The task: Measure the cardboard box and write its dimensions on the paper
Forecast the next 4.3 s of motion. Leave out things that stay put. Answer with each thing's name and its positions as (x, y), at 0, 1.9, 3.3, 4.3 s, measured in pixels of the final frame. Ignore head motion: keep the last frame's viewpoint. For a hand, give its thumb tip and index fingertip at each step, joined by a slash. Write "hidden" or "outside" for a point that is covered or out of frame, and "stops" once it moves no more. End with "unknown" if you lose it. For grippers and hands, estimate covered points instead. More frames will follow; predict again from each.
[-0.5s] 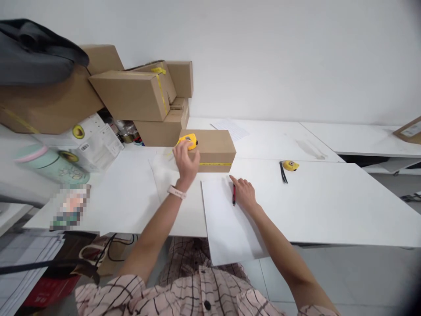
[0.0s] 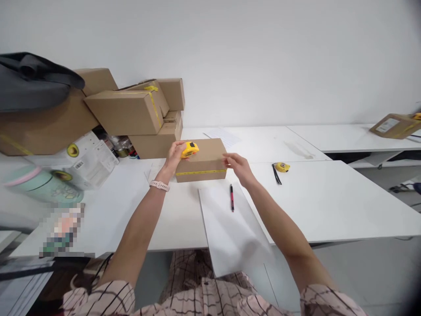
yellow tape measure with yellow strap: (190, 149) hidden (177, 177) (204, 187)
cardboard box with yellow tape stripe: (203, 160) (203, 160) (203, 160) (198, 150)
right hand: (227, 157)/(221, 156) (224, 139)/(228, 144) (226, 131)/(221, 136) (211, 129)/(210, 139)

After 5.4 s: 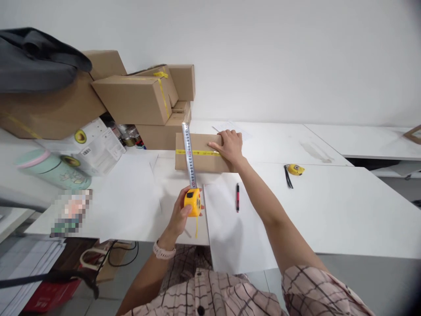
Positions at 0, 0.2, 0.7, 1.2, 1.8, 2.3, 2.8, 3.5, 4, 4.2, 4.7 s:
yellow tape measure with yellow strap: (193, 202) (196, 221) (204, 242) (181, 196) (173, 191) stops
red and black pen: (237, 197) (237, 197) (237, 197) (238, 199) (252, 185) (246, 179) stops
left hand: (196, 202)/(196, 187) (198, 225)/(199, 205) (208, 256)/(209, 221) (187, 204)/(177, 179) (233, 208)/(236, 201) (242, 219)/(240, 198) (244, 221)/(243, 191) stops
right hand: (210, 139)/(218, 137) (212, 156)/(217, 151) (248, 181)/(243, 188) (234, 191)/(240, 190) (242, 182)/(241, 183) (233, 177)/(235, 183) (235, 180)/(240, 184) stops

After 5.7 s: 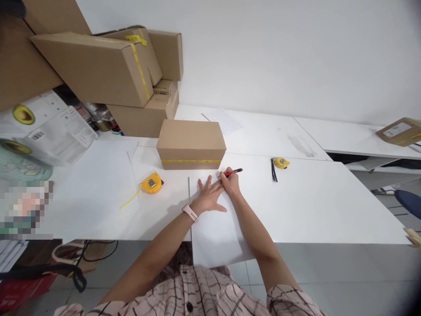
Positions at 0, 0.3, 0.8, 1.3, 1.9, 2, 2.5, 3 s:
yellow tape measure with yellow strap: (152, 183) (152, 183) (152, 183) (152, 183) (174, 183) (175, 178) (144, 129) (141, 131)
red and black pen: (231, 173) (232, 173) (232, 173) (229, 189) (217, 193) stops
right hand: (221, 173)/(226, 177) (222, 172)/(226, 176) (222, 173)/(225, 177) (229, 183)/(223, 180) (187, 174)/(183, 181) (183, 169)/(184, 178) (223, 122)/(226, 131) (221, 130)/(222, 138)

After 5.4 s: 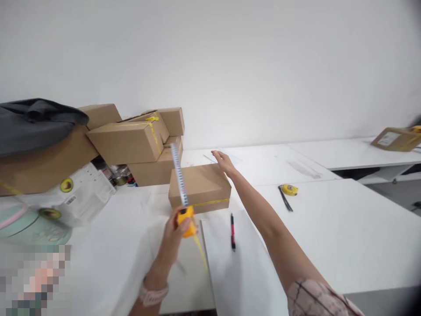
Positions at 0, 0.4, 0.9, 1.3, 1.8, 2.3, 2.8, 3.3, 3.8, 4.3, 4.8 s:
yellow tape measure with yellow strap: (187, 221) (177, 207) (156, 200) (161, 197) (166, 198) (206, 240) (211, 247) (220, 246) (220, 246) (184, 275) outside
cardboard box with yellow tape stripe: (200, 188) (192, 186) (189, 189) (195, 186) (202, 182) (199, 180) (198, 181) (197, 182) (197, 182) (197, 187) (193, 189)
left hand: (189, 217)/(185, 208) (180, 205)/(178, 200) (160, 198)/(157, 191) (162, 196)/(163, 186) (169, 198)/(167, 186) (213, 237)/(209, 226) (218, 245)/(214, 233) (228, 247)/(221, 233) (228, 247)/(220, 233) (192, 280)/(183, 251) outside/(200, 304)
right hand: (213, 152)/(211, 155) (217, 185)/(214, 180) (209, 208)/(215, 180) (214, 186)/(219, 175) (218, 161)/(217, 166) (213, 157)/(212, 164) (205, 157)/(210, 165) (203, 158)/(210, 165) (203, 158)/(211, 165) (205, 165)/(213, 169) (237, 191)/(224, 192)

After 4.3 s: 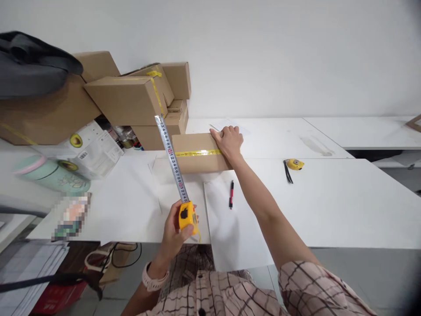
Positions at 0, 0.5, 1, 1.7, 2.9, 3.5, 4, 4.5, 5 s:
yellow tape measure with yellow strap: (187, 219) (194, 255) (209, 231) (179, 189) (175, 191) stops
red and black pen: (232, 195) (232, 195) (232, 195) (230, 194) (250, 189) (244, 171) stops
left hand: (194, 222)/(187, 202) (196, 272)/(199, 239) (213, 243)/(204, 202) (180, 193)/(179, 179) (246, 209)/(239, 188) (247, 208)/(241, 188) (245, 203)/(240, 189) stops
right hand: (213, 129)/(220, 135) (244, 155)/(229, 157) (220, 207)/(216, 212) (242, 191)/(233, 187) (245, 184)/(247, 182) (232, 168)/(234, 177) (233, 172)/(239, 178) stops

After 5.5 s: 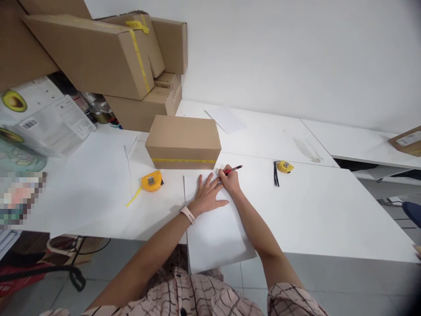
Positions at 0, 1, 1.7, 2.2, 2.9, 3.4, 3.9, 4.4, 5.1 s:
yellow tape measure with yellow strap: (152, 182) (152, 182) (152, 182) (152, 182) (152, 182) (152, 182) (154, 181) (161, 177) (138, 129)
red and black pen: (231, 170) (232, 171) (232, 170) (232, 169) (232, 170) (237, 172) (223, 194) (207, 213) (207, 213)
right hand: (220, 170)/(225, 176) (221, 169)/(225, 174) (222, 169)/(225, 174) (222, 170)/(226, 174) (222, 169)/(225, 175) (227, 166)/(228, 171) (234, 182)/(224, 174) (180, 166)/(174, 170) (205, 114)/(209, 117)

